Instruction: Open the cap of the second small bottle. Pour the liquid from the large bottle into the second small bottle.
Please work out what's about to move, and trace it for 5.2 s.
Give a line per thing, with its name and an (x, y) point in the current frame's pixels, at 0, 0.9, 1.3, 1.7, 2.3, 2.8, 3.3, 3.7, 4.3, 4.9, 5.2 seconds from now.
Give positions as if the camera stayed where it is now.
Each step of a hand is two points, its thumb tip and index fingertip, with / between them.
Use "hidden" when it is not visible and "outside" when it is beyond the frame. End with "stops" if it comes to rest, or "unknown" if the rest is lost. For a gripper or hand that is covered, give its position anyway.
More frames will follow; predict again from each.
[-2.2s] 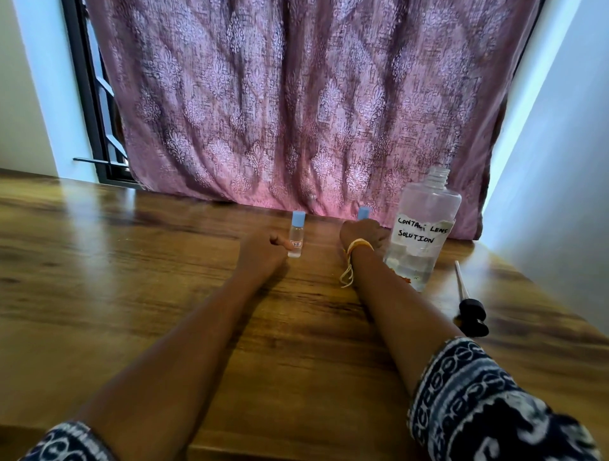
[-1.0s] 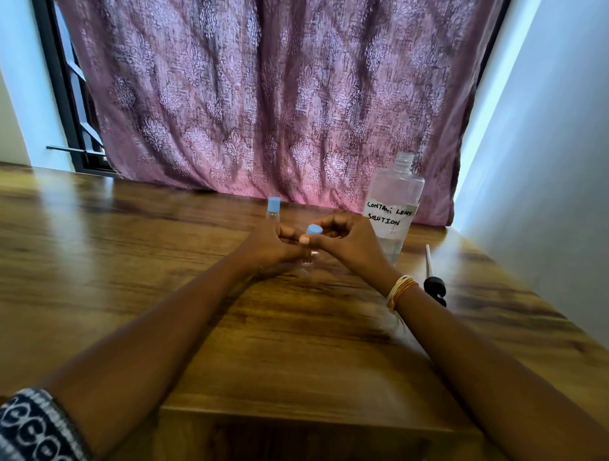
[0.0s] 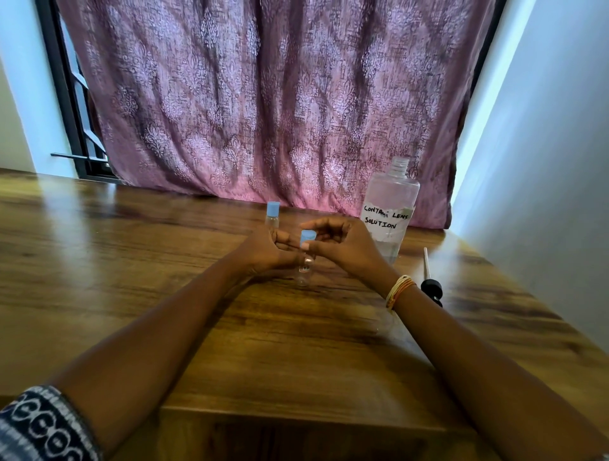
small blue screw cap: (308, 238) (309, 237) (310, 235) (309, 236) (323, 240) (318, 255) stops
large contact lens solution bottle: (385, 217) (385, 217) (385, 217) (385, 217) (385, 217) (385, 217) (385, 217) (382, 221) (361, 216) (366, 226) (366, 224)
left hand: (306, 263)/(307, 249) (309, 262)/(307, 253) (307, 264)/(307, 254) (309, 262)/(307, 253) (303, 260)/(299, 253) (302, 259)/(298, 250) (304, 257)/(305, 245) (304, 257)/(306, 245) (304, 255)/(305, 241) (307, 249)/(309, 241) (304, 249)/(310, 241)
right hand: (303, 246)/(302, 227) (307, 246)/(305, 218) (304, 247)/(313, 220) (306, 246)/(307, 222) (318, 243)/(326, 230) (310, 262)/(311, 237) (383, 191)/(408, 183) (367, 205)/(395, 194) (340, 235)/(360, 192) (334, 240)/(343, 203) (335, 239)/(341, 203)

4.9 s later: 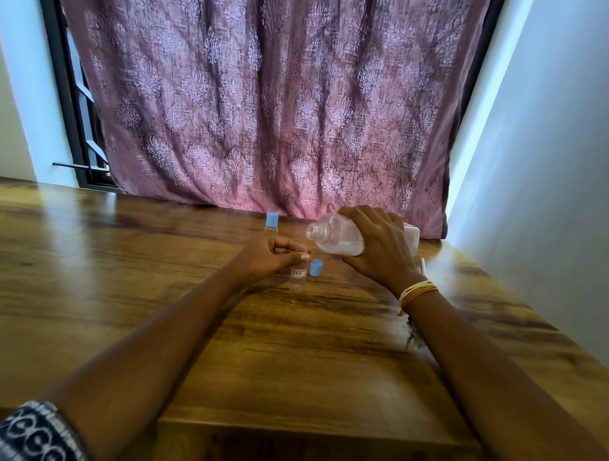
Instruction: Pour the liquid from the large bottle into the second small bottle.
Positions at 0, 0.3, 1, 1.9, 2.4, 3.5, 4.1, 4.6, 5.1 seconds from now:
right hand: (332, 251)/(341, 214) (334, 250)/(339, 214) (334, 242)/(339, 213) stops

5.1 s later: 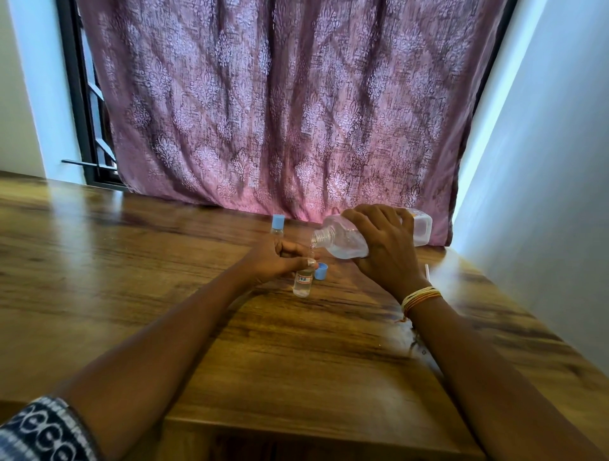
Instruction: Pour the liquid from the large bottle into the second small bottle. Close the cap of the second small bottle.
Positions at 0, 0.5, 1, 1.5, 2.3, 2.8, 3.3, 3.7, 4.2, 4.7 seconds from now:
small blue screw cap: (321, 272) (321, 272) (321, 272) (321, 272) (321, 272) (321, 272) (321, 272) (335, 262) (314, 247) (311, 250)
large contact lens solution bottle: (372, 234) (372, 234) (365, 239) (383, 236) (387, 238) (383, 232) stops
right hand: (341, 248)/(348, 215) (339, 246)/(347, 215) (338, 254)/(345, 216) (362, 231)/(391, 202) (380, 273)/(386, 236) (384, 270)/(392, 266) (317, 282)/(308, 268) (329, 264)/(330, 253) (312, 253)/(316, 239) (307, 251)/(309, 228)

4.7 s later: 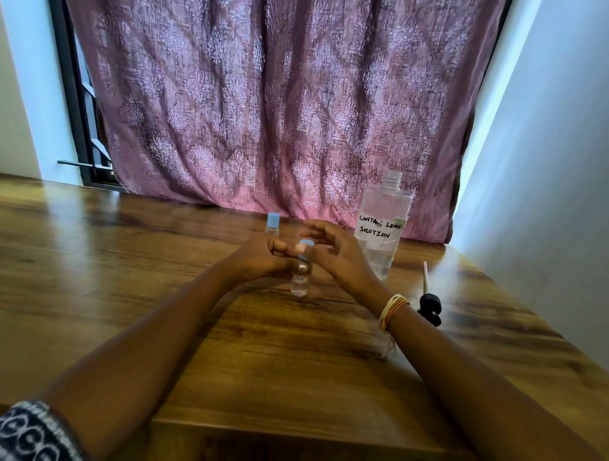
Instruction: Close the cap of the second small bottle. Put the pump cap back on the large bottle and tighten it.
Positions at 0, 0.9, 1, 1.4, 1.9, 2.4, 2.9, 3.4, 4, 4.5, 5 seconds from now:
large contact lens solution bottle: (380, 227) (380, 227) (380, 227) (380, 227) (380, 227) (380, 227) (380, 227) (380, 227) (380, 227) (379, 231) (377, 242)
black pump cap with tube: (429, 303) (429, 303) (429, 303) (429, 303) (429, 303) (429, 303) (429, 303) (429, 303) (483, 325) (546, 287) outside
left hand: (301, 270)/(304, 260) (302, 271)/(305, 259) (302, 271)/(306, 259) (304, 271)/(307, 259) (304, 271)/(307, 258) (306, 270)/(308, 259) (303, 270)/(307, 254) (299, 258)/(293, 241) (358, 228)/(354, 221) (401, 204)/(379, 182) (403, 216)/(389, 199)
right hand: (302, 249)/(303, 225) (314, 250)/(313, 225) (309, 251)/(312, 228) (310, 251)/(310, 226) (314, 251)/(314, 223) (308, 252)/(306, 234) (303, 276)/(304, 245) (291, 288)/(297, 264) (422, 292)/(419, 291) (439, 273)/(421, 266) (441, 201)/(439, 204)

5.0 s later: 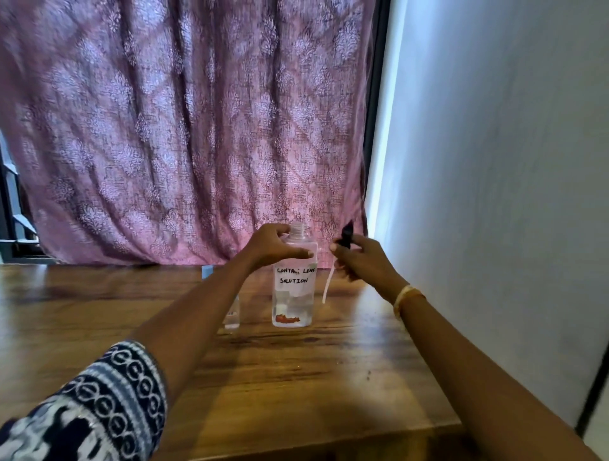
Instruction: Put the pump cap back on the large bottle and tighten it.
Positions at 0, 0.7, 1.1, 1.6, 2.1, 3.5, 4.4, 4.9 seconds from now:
large contact lens solution bottle: (294, 278) (289, 294) stops
black pump cap with tube: (344, 244) (363, 117) (349, 113) (295, 202) (289, 226) stops
left hand: (310, 255)/(299, 243) (305, 271)/(293, 250) (305, 271)/(296, 250) (304, 270)/(295, 251) (303, 256)/(299, 246) (300, 262)/(291, 247) stops
right hand: (333, 241)/(334, 243) (353, 99)/(350, 131) (340, 98)/(341, 131) (283, 201)/(302, 225) (298, 232)/(288, 217) (297, 228)/(282, 223) (284, 240)/(285, 226) (295, 233)/(281, 221)

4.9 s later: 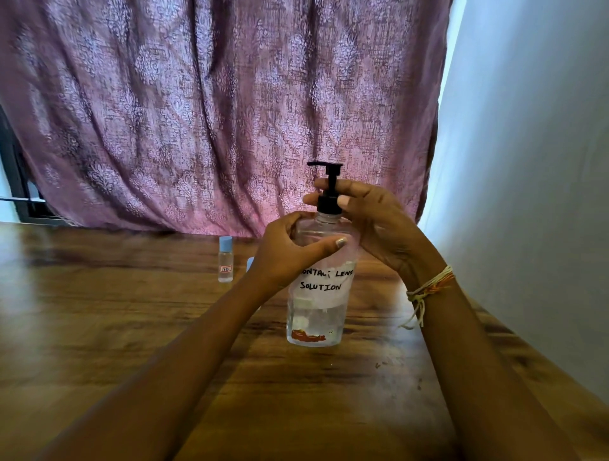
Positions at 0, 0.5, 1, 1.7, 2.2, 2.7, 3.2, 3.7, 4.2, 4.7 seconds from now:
small clear bottle with blue cap: (226, 259) (226, 259) (226, 259) (226, 259) (226, 259) (226, 259) (226, 259) (221, 260) (224, 241) (256, 241)
small clear bottle with blue cap: (254, 295) (254, 295) (254, 295) (254, 295) (254, 288) (278, 256) (276, 248) stops
small blue screw cap: (250, 263) (250, 263) (250, 263) (250, 263) (256, 266) (279, 238) (277, 232) stops
large contact lens solution bottle: (322, 279) (322, 281) (322, 281) (320, 275) (322, 270) (313, 234) (310, 227) stops
black pump cap with tube: (329, 197) (329, 198) (332, 196) (330, 195) (330, 193) (319, 178) (314, 175) stops
left hand: (340, 239)/(329, 220) (340, 241)/(332, 222) (341, 237)/(327, 219) (258, 266)/(244, 251) (257, 299)/(253, 301) (272, 257)/(272, 259) (272, 265)/(268, 265) (234, 277)/(222, 270) (239, 253)/(225, 256) (267, 249)/(258, 256)
right hand: (337, 201)/(318, 186) (331, 205)/(314, 189) (324, 212)/(320, 191) (303, 320)/(309, 282) (302, 324)/(314, 279) (298, 268)/(308, 244) (298, 275)/(307, 253) (311, 287)/(319, 275) (311, 280)/(318, 276) (312, 273)/(315, 274)

